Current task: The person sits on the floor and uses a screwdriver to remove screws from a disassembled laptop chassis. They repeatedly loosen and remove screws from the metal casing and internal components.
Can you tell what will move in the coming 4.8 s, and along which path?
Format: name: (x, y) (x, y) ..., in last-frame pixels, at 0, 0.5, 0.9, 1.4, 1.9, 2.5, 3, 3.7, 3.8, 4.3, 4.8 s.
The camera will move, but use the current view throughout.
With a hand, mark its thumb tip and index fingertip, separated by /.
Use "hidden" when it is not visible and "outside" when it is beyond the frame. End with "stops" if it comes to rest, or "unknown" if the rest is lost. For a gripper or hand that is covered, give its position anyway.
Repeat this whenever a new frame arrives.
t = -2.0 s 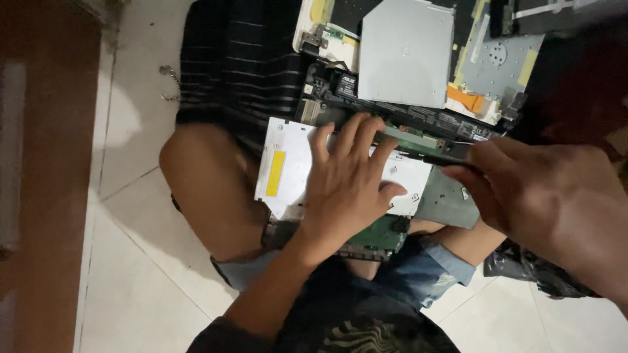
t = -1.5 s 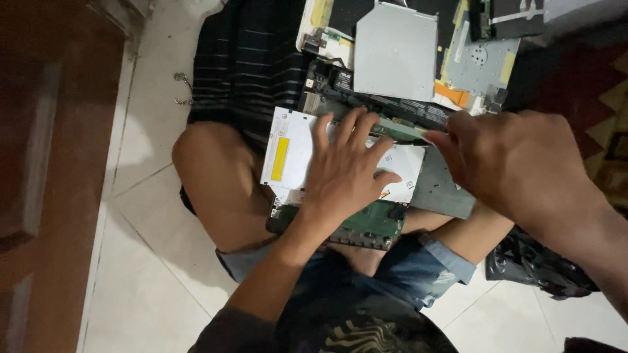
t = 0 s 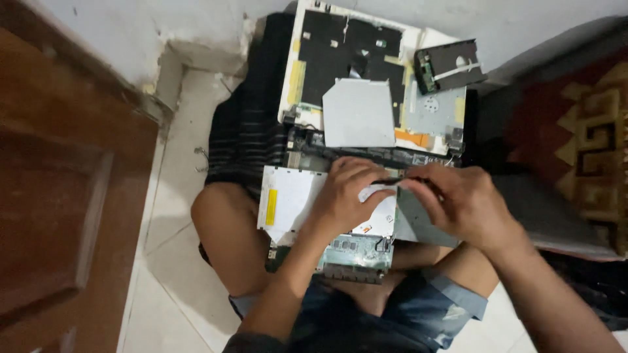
black precision screwdriver: (394, 181) (415, 186) (420, 186) (418, 188) (415, 189) (422, 188) (427, 187) (418, 189) (422, 191) stops
left hand: (393, 195)/(390, 175) (396, 187)/(401, 187) (396, 189)/(405, 176) (397, 188)/(401, 182) (398, 191)/(409, 178) (392, 193)/(406, 180) (396, 192)/(406, 180) (390, 191)/(397, 178) (389, 191)/(393, 175) (384, 189)/(389, 188) (386, 188)/(394, 187)
right hand: (405, 190)/(409, 176) (421, 182)/(412, 166) (423, 190)/(416, 172) (416, 198)/(415, 181) (423, 199)/(423, 186) (432, 199)/(427, 188) (438, 195)/(439, 185) (422, 193)/(434, 185) (423, 192)/(433, 186) (432, 191)/(431, 176) (430, 189)/(427, 177)

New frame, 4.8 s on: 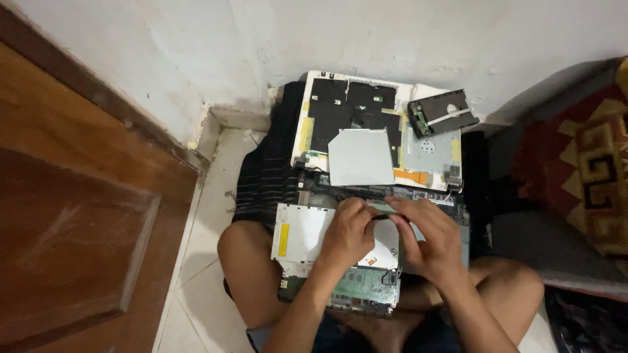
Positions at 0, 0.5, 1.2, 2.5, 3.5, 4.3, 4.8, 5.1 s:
black precision screwdriver: (385, 217) (401, 216) (373, 218) (374, 217) (474, 262) (473, 271) (464, 272) (460, 271)
left hand: (373, 219)/(378, 219) (372, 219)/(379, 215) (372, 220)/(378, 215) (375, 226)/(374, 216) (383, 230)/(376, 214) (386, 238)/(370, 216) stops
right hand: (390, 215)/(386, 205) (387, 218)/(404, 221) (389, 215)/(397, 221) (387, 213)/(395, 222) (493, 273)/(497, 269) (483, 278)/(487, 272) (475, 279)/(477, 273) (469, 278)/(472, 272)

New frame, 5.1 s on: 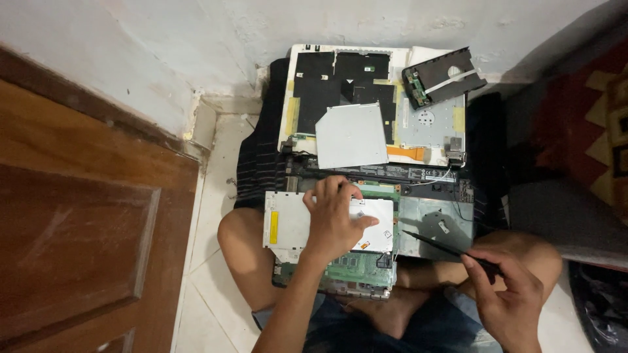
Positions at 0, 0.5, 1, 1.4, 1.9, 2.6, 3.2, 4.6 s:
black precision screwdriver: (456, 252) (459, 254) (463, 255) (466, 254) (459, 251) (398, 198) (392, 198) (369, 191)
left hand: (377, 222)/(357, 201) (377, 221)/(358, 201) (378, 220)/(363, 204) (380, 218)/(364, 202) (379, 218)/(363, 201) (369, 208)/(360, 193) stops
right hand: (466, 258)/(469, 252) (471, 260)/(474, 255) (476, 260)/(477, 255) (478, 258)/(482, 255) (470, 255)/(473, 250) (406, 207)/(399, 192) (401, 204)/(395, 192) (375, 195)/(376, 182)

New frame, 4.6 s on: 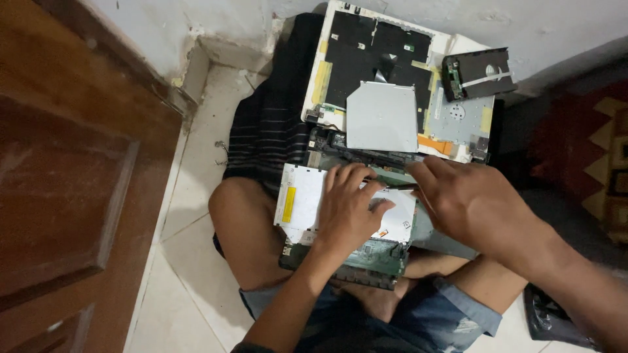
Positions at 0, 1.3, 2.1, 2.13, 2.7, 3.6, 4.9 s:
left hand: (393, 203)/(380, 186) (390, 205)/(384, 176) (407, 202)/(401, 186) (406, 199)/(401, 186) (398, 202)/(391, 172) (398, 204)/(386, 173) (398, 204)/(385, 179)
right hand: (414, 192)/(418, 179) (411, 194)/(431, 193) (417, 193)/(427, 177) (417, 193)/(426, 178) (419, 183)/(450, 193) (418, 188)/(434, 185) (434, 186)/(443, 182)

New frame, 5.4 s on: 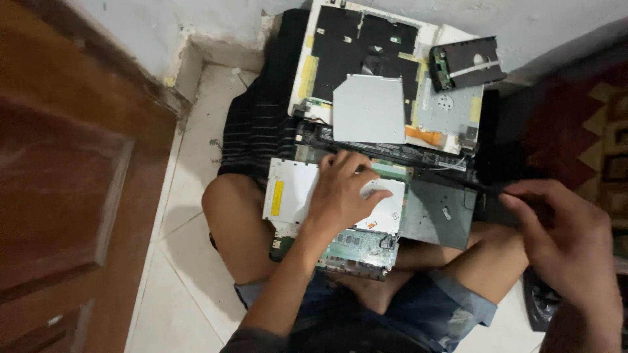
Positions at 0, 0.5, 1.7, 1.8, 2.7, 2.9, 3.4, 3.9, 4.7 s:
black precision screwdriver: (479, 187) (487, 244) (481, 250) (479, 250) (478, 248) (477, 248) (476, 249) (475, 248) (476, 244)
left hand: (390, 195)/(378, 177) (391, 187)/(381, 177) (392, 167)/(382, 163) (389, 168)/(382, 163) (383, 176)/(379, 175) (383, 174)/(379, 175) (380, 172)/(376, 173) (376, 171)/(376, 173) (388, 168)/(384, 167)
right hand: (506, 201)/(508, 193) (519, 261)/(509, 253) (506, 264)/(499, 257) (505, 265)/(499, 257) (502, 262)/(494, 253) stops

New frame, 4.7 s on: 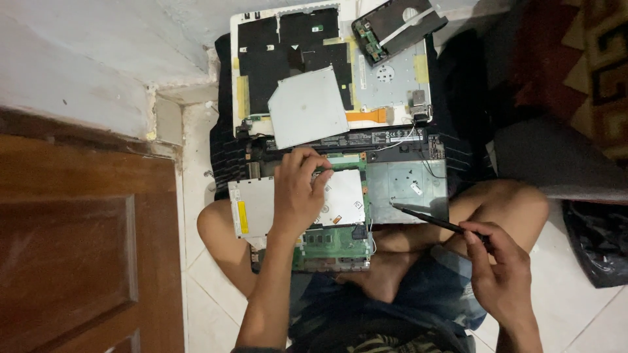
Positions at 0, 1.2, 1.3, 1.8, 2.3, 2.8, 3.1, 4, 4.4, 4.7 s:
black precision screwdriver: (442, 223) (437, 258) (432, 262) (402, 275) (394, 268) (390, 273) (393, 274) (398, 277) (403, 276) (392, 269)
left hand: (329, 171)/(328, 169) (372, 233)/(379, 232) (365, 234)/(375, 234) (353, 257)/(355, 257) (343, 262)/(340, 254) (339, 268)/(326, 261) (343, 268)/(334, 260) (343, 275)/(328, 264) (343, 272)/(333, 267) (336, 269)/(325, 264)
right hand: (470, 234)/(462, 225) (473, 276)/(468, 267) (460, 280)/(458, 268) (426, 283)/(422, 283) (414, 277)/(415, 266) (415, 282)/(418, 268) (422, 280)/(425, 268) (441, 278)/(446, 268) (439, 281)/(443, 267) (421, 275)/(423, 263)

